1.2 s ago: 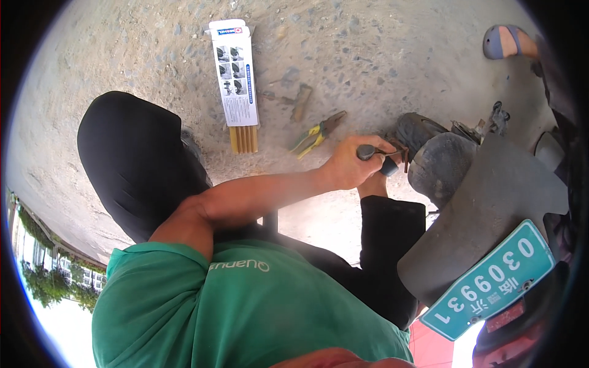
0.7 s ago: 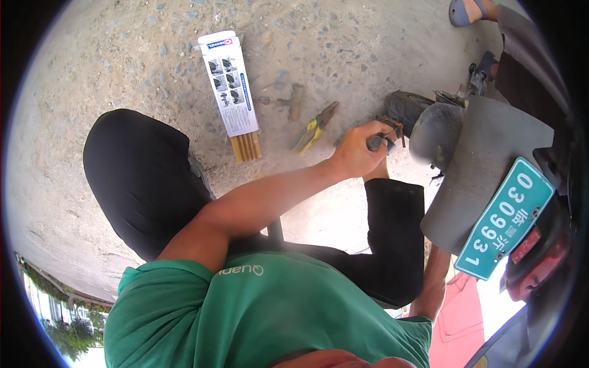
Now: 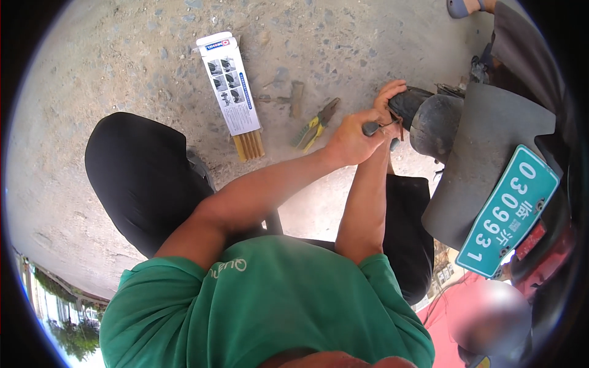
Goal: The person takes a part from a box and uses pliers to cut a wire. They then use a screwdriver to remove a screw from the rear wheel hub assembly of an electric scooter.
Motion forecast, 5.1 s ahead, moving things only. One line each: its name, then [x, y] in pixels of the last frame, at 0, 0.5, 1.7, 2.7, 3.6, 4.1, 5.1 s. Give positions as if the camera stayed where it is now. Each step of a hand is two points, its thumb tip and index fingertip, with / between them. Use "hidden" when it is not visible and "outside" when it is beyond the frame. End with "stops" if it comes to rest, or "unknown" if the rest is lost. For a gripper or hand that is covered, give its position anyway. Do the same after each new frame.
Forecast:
black-handled tire plug tool with brown repair strip: [376, 128] [377, 145] [377, 131] [373, 147] [377, 139] [375, 146] [374, 128]
left hand: [387, 132]/[385, 126] [375, 145]/[384, 133] [381, 130]/[389, 127] [377, 147]/[391, 129] [386, 142]/[391, 129] [377, 145]/[390, 130] [388, 133]/[391, 132]

